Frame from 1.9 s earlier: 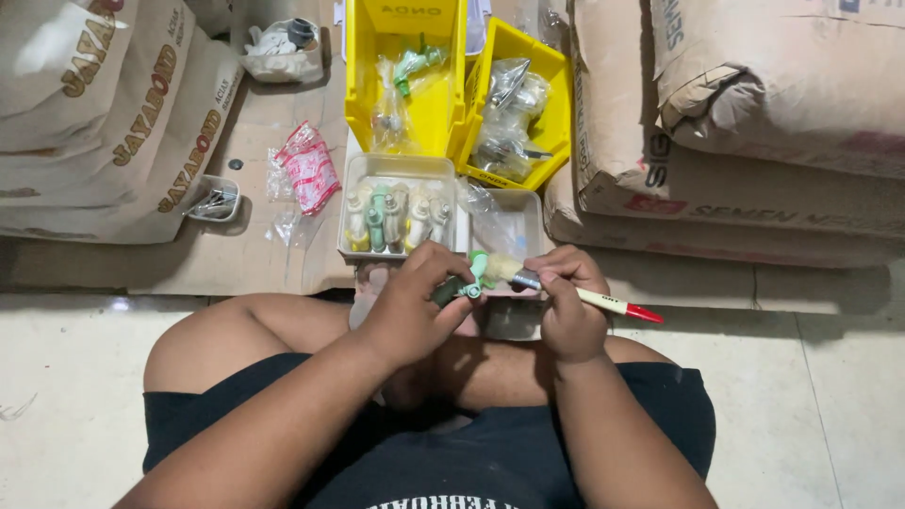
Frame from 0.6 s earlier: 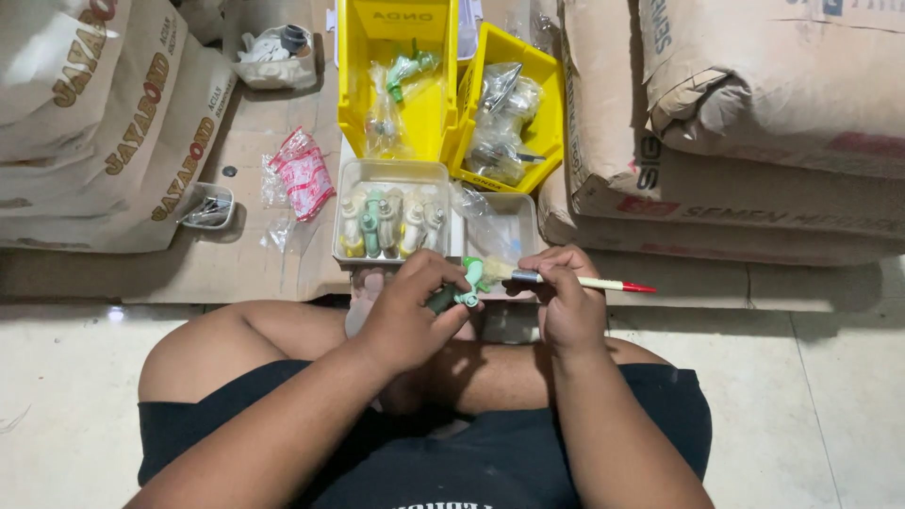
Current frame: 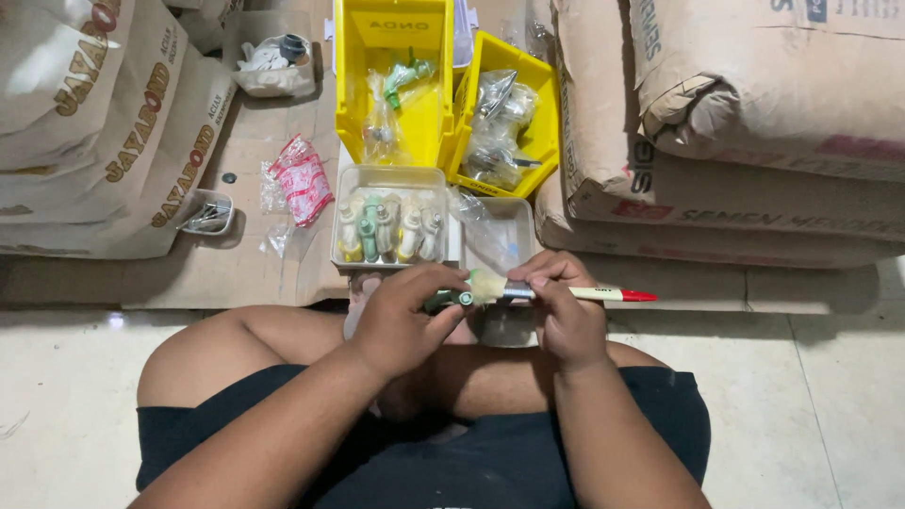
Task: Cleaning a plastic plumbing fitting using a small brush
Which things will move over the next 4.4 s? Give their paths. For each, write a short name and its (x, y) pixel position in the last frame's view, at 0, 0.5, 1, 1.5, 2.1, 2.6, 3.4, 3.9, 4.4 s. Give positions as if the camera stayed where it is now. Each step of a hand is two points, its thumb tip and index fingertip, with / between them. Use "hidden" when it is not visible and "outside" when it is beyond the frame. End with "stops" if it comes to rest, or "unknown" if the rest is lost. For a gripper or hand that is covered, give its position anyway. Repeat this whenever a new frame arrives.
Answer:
right hand: (538, 280)/(541, 284) (545, 271)/(548, 277) (537, 269)/(539, 274) (535, 264)/(545, 279) (535, 257)/(548, 273) (528, 266)/(544, 281) (535, 259)/(549, 275) (531, 271)/(546, 289) (535, 262)/(545, 281)

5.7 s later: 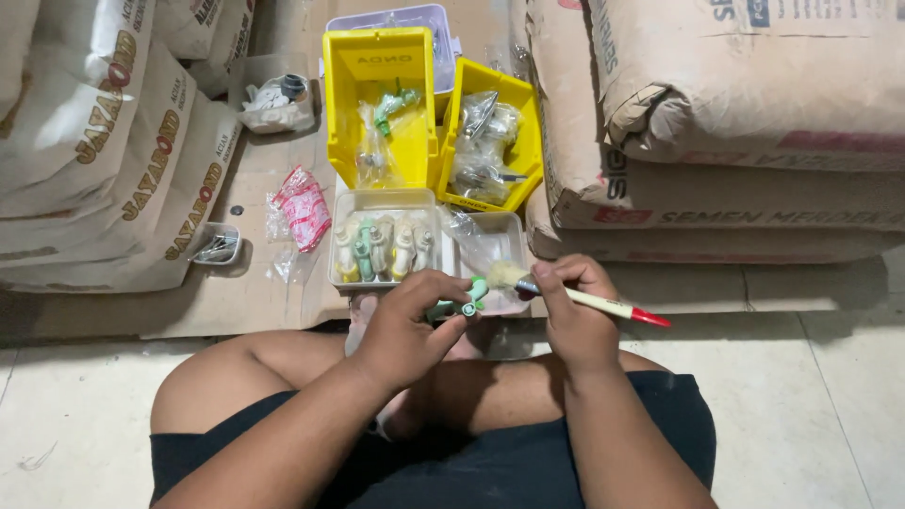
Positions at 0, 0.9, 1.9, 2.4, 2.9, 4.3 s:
mint green plastic faucet: (472, 296) (460, 278) (455, 285) stops
cream paintbrush with red tip: (577, 296) (558, 303) (532, 317) (529, 306) (543, 318) (555, 315)
left hand: (465, 317)/(469, 298) (463, 286)/(451, 270) (444, 283)/(431, 275) (426, 281)/(413, 280) (424, 277)/(414, 278) (418, 280)/(408, 278)
right hand: (541, 265)/(553, 283) (525, 271)/(532, 288) (495, 289)/(512, 297) (496, 281)/(510, 287) (508, 287)/(523, 297) (521, 280)/(528, 294)

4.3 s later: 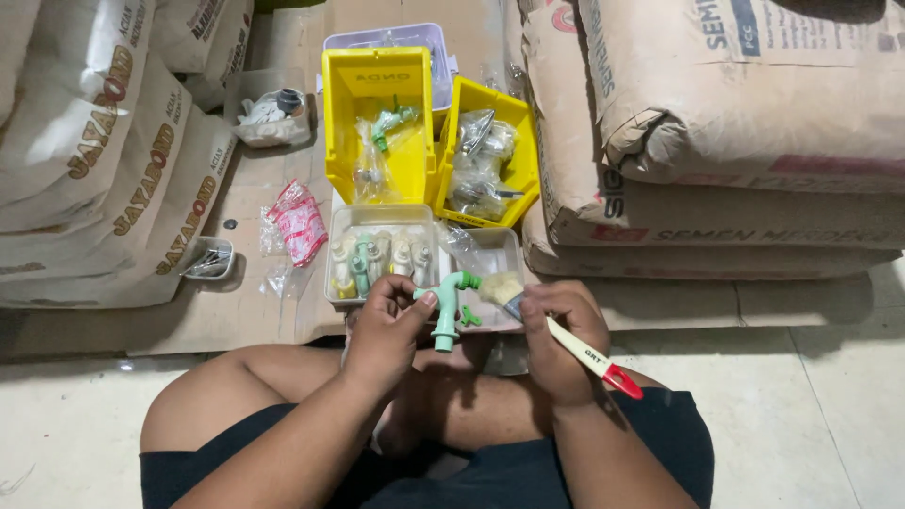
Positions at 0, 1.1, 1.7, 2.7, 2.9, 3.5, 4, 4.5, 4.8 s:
mint green plastic faucet: (447, 303) (452, 295) (716, 494) (461, 277) (465, 283) (457, 282) stops
cream paintbrush with red tip: (557, 332) (576, 312) (567, 300) (544, 342) (560, 320) (579, 308) (578, 316) (577, 318) (564, 326)
left hand: (416, 295)/(406, 292) (432, 290)/(418, 283) (620, 367)/(554, 281) (448, 263)/(455, 249) (449, 264)/(463, 255) (472, 277)/(469, 259) (468, 277)/(464, 262) (465, 275)/(461, 262) (465, 268)/(466, 263)
right hand: (523, 298)/(530, 311) (570, 277)/(551, 287) (559, 265)/(538, 277) (488, 339)/(524, 318) (514, 292)/(541, 297) (539, 284)/(550, 287) (533, 293)/(541, 293) (528, 294)/(537, 293) (513, 304)/(528, 301)

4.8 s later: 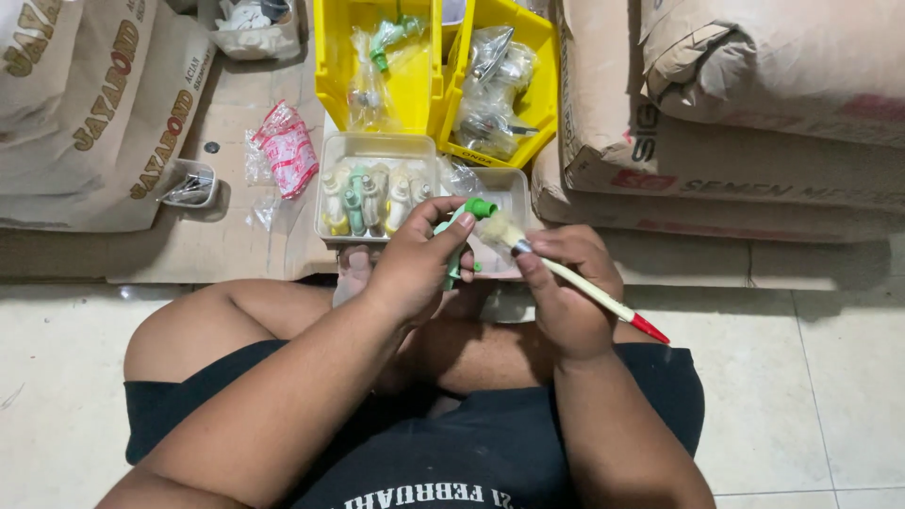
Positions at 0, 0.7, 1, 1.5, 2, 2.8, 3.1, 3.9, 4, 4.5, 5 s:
mint green plastic faucet: (455, 226) (459, 248) (458, 248) (459, 248) (463, 257) (457, 258) (458, 244) (463, 265) (463, 257) (453, 261) (459, 251)
cream paintbrush with red tip: (571, 279) (569, 277) (561, 283) (569, 292) (561, 283) (540, 296) (529, 295) (550, 296) (536, 297) (541, 299) (533, 296)
left hand: (467, 209)/(468, 204) (466, 212)/(479, 254) (464, 212)/(479, 257) (462, 203)/(468, 258) (473, 217)/(476, 243) (465, 223)/(468, 236) (456, 212)/(459, 231) (457, 231)/(460, 244) (453, 225)/(456, 241) (450, 227)/(452, 242) (456, 219)/(455, 227)
right hand: (517, 251)/(534, 249) (512, 248)/(528, 248) (503, 254)/(521, 251) (502, 274)/(517, 268) (502, 262)/(516, 256) (488, 276)/(499, 268) (492, 268)/(499, 265) (492, 281)/(507, 281) (488, 274)/(502, 275) (479, 301)/(497, 297) (488, 270)/(503, 272)

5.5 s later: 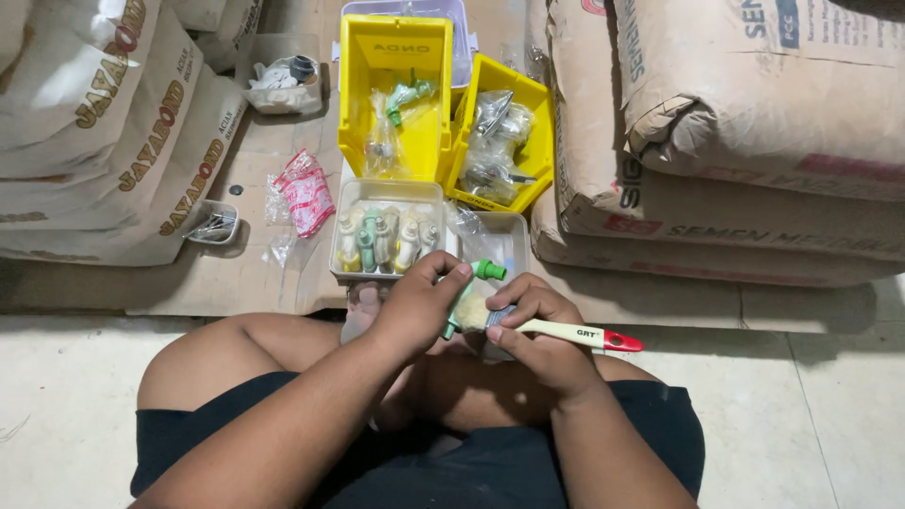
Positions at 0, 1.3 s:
mint green plastic faucet: (461, 294) (462, 276)
right hand: (489, 329)/(508, 327) (502, 301)/(518, 308)

